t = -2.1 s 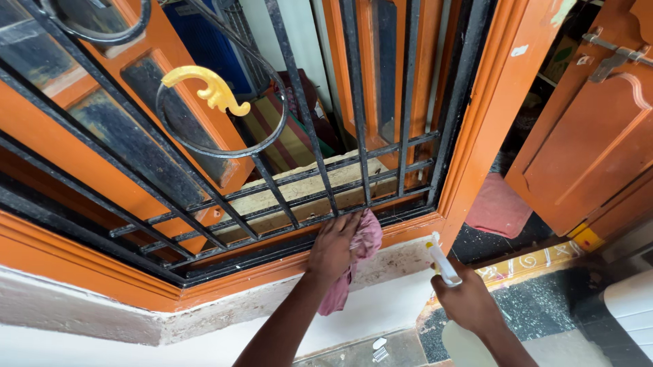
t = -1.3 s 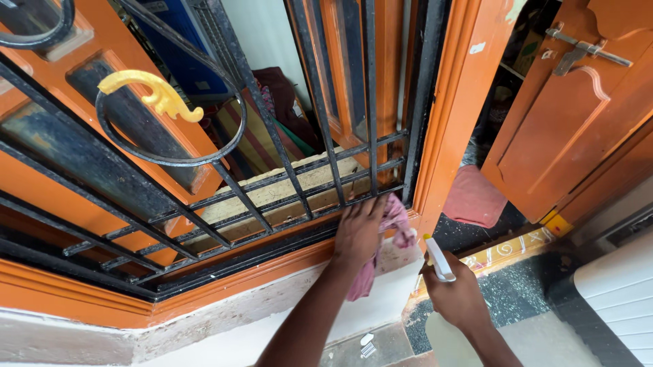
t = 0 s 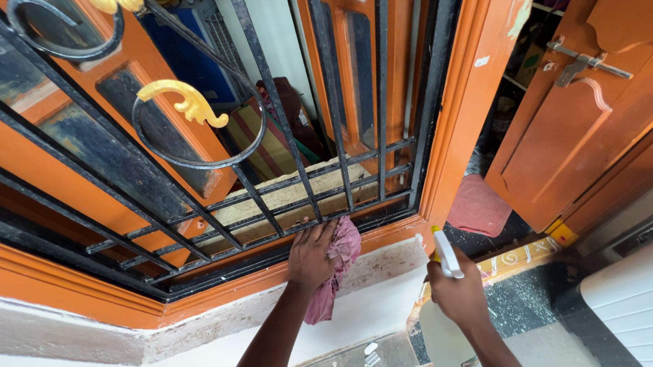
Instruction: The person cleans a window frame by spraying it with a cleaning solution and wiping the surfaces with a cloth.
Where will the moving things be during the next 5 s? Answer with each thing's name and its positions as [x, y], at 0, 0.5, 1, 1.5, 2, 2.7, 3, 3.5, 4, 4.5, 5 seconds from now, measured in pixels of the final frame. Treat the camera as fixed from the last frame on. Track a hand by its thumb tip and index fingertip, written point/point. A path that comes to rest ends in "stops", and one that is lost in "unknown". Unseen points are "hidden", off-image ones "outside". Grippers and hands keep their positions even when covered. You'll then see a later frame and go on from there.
pink cloth: [338, 263] [337, 262] [273, 287] [222, 312] [220, 310] [286, 286] [299, 278] stops
white spray bottle with yellow nozzle: [445, 298] [433, 311] [384, 316] [343, 326] [402, 308] [419, 309] [386, 319] [443, 299] [396, 312] [390, 304] [449, 249]
left hand: [333, 252]/[333, 215] [338, 256]/[334, 214] [269, 285]/[266, 242] [206, 306]/[209, 264] [197, 300]/[208, 261] [277, 280]/[285, 236] [291, 268]/[292, 231] [303, 275]/[292, 233] [303, 277]/[293, 235] [291, 264]/[295, 234] [289, 263]/[294, 233]
right hand: [434, 263]/[431, 259] [413, 281]/[414, 280] [364, 291]/[363, 283] [324, 306]/[326, 287] [381, 274]/[385, 268] [400, 273]/[399, 262] [366, 291]/[365, 281] [425, 262]/[427, 252] [376, 283]/[378, 278] [372, 275]/[373, 266] [445, 210]/[440, 194]

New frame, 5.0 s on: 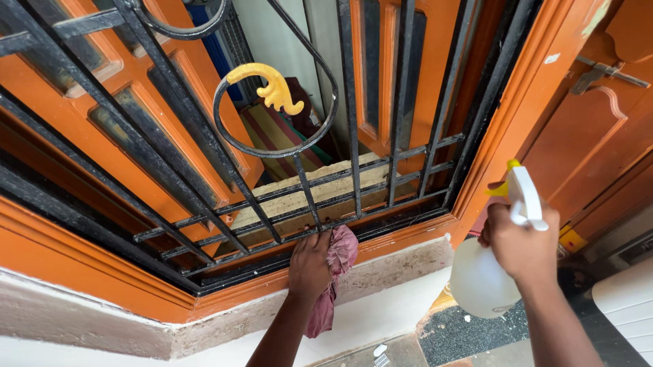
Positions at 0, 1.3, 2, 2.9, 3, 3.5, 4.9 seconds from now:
pink cloth: [335, 273] [379, 258] [417, 240] [386, 255] [408, 248] [441, 233] [440, 230]
white spray bottle with yellow nozzle: [499, 243] [482, 323] [497, 318] [516, 314] [523, 317] [545, 327] [538, 316]
left hand: [322, 259]/[327, 230] [390, 256]/[378, 216] [415, 233]/[421, 208] [384, 253]/[403, 231] [403, 242]/[422, 224] [435, 226]/[441, 210] [435, 215]/[432, 202]
right hand: [495, 205]/[488, 190] [477, 294]/[472, 263] [492, 295]/[488, 264] [518, 290]/[513, 260] [525, 293]/[521, 262] [547, 301]/[545, 273] [542, 294]/[539, 266]

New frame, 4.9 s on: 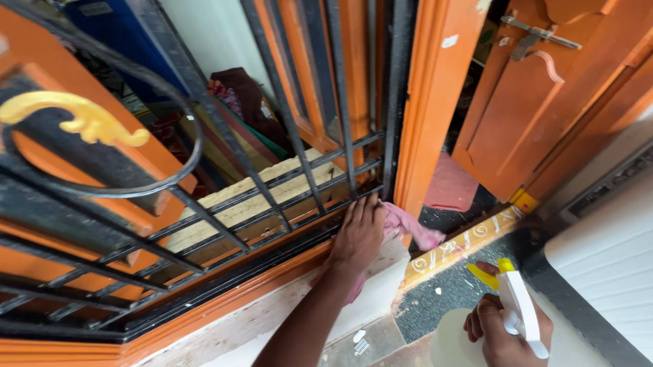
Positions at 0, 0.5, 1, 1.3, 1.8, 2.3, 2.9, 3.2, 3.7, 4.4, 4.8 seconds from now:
pink cloth: [386, 232] [353, 252] [249, 304] [246, 312] [309, 270] [368, 239] [351, 247] [300, 270] [225, 309] [359, 239] [370, 238]
white spray bottle with yellow nozzle: [483, 326] [498, 336] [465, 344] [470, 346] [475, 334] [499, 332] [512, 343] [501, 348] [480, 346] [497, 335] [514, 345]
left hand: [379, 217]/[376, 202] [347, 246]/[359, 228] [248, 316]/[254, 277] [273, 315]/[256, 264] [312, 265]/[312, 236] [379, 235]/[370, 207] [360, 249]/[350, 215] [302, 264]/[302, 237] [225, 303]/[227, 271] [370, 238]/[359, 205] [371, 227]/[369, 202]
right hand: [485, 301]/[482, 269] [502, 311]/[500, 276] [471, 318]/[468, 283] [473, 318]/[472, 283] [479, 307]/[478, 275] [507, 309]/[505, 277] [521, 317]/[516, 285] [510, 320]/[506, 284] [488, 317]/[484, 282] [501, 307]/[500, 273] [522, 315]/[519, 282]

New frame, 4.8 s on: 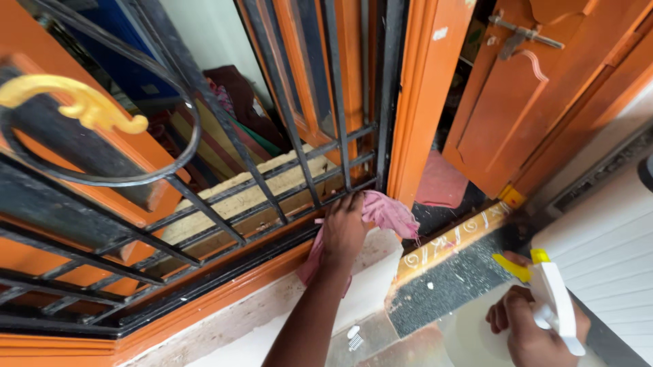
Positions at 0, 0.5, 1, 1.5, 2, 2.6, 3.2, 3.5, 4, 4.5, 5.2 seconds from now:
pink cloth: [362, 223] [248, 281] [169, 331] [305, 253] [367, 220] [379, 184] [354, 195] [333, 217] [366, 124] [363, 180] [325, 216]
white spray bottle with yellow nozzle: [504, 319] [469, 318] [443, 330] [477, 319] [511, 311] [485, 288] [461, 280] [462, 281] [464, 283] [460, 286] [442, 289]
left hand: [362, 213]/[360, 188] [255, 281]/[243, 246] [176, 329]/[166, 282] [312, 254]/[301, 214] [374, 219]/[358, 187] [393, 189]/[387, 161] [375, 175]/[383, 152] [375, 197]/[379, 175] [368, 80]/[388, 53] [376, 154]/[389, 130] [356, 203]/[365, 188]
right hand: [512, 290]/[508, 259] [472, 286]/[468, 257] [443, 299]/[440, 263] [482, 291]/[480, 259] [518, 288]/[513, 256] [486, 264]/[482, 230] [460, 253]/[452, 219] [455, 254]/[449, 222] [460, 257]/[451, 216] [454, 261]/[444, 223] [439, 269]/[427, 231]

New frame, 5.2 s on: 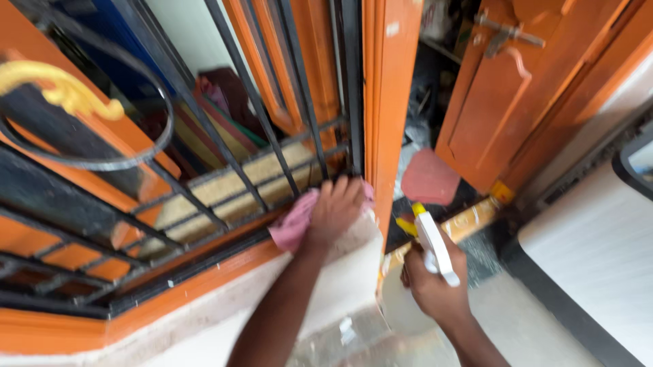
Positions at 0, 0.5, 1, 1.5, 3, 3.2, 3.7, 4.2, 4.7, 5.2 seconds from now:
pink cloth: [316, 212] [336, 205] [345, 124] [344, 172] [331, 209] [312, 223] [287, 242] [329, 224] [256, 268] [238, 276]
white spray bottle with yellow nozzle: [417, 275] [432, 274] [430, 277] [428, 280] [424, 295] [423, 295] [414, 291] [407, 278] [390, 269] [363, 224]
left hand: [345, 201]/[354, 186] [354, 172]/[359, 163] [350, 63]/[352, 49] [358, 145]/[360, 130] [357, 213]/[364, 188] [329, 253]/[336, 204] [298, 245]/[323, 217] [351, 211]/[360, 197] [272, 263]/[285, 242] [261, 273]/[271, 251]
right hand: [415, 257]/[406, 223] [431, 253]/[425, 221] [429, 254]/[425, 220] [426, 256]/[418, 223] [419, 270]/[411, 238] [415, 270]/[407, 238] [403, 266]/[395, 237] [398, 256]/[390, 224] [373, 249]/[364, 221] [346, 210]/[343, 183]

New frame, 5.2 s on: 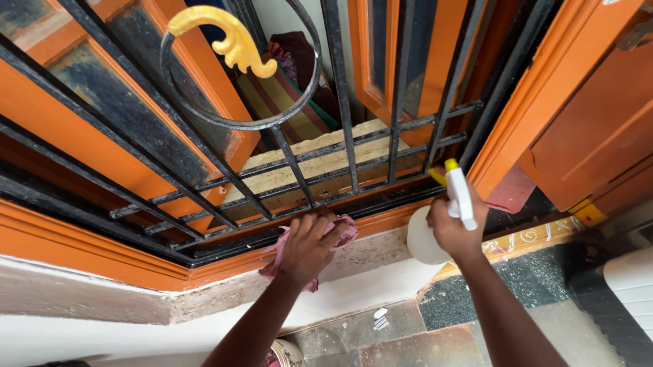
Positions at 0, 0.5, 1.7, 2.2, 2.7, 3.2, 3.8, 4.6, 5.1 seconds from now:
pink cloth: [309, 246] [365, 222] [295, 243] [327, 239] [260, 264] [304, 246] [243, 258] [265, 248] [276, 248]
left hand: [331, 246]/[345, 227] [398, 217]/[413, 199] [320, 249]/[334, 219] [343, 233]/[350, 213] [265, 268]/[252, 240] [312, 239]/[323, 214] [245, 263]/[250, 233] [278, 252]/[282, 222] [287, 250]/[287, 222]
right hand: [442, 197]/[441, 167] [442, 194]/[442, 166] [440, 263]/[488, 239] [348, 237]/[347, 205] [281, 258]/[260, 233] [354, 235]/[331, 214] [285, 253]/[258, 228] [314, 245]/[289, 223] [313, 241]/[291, 219]

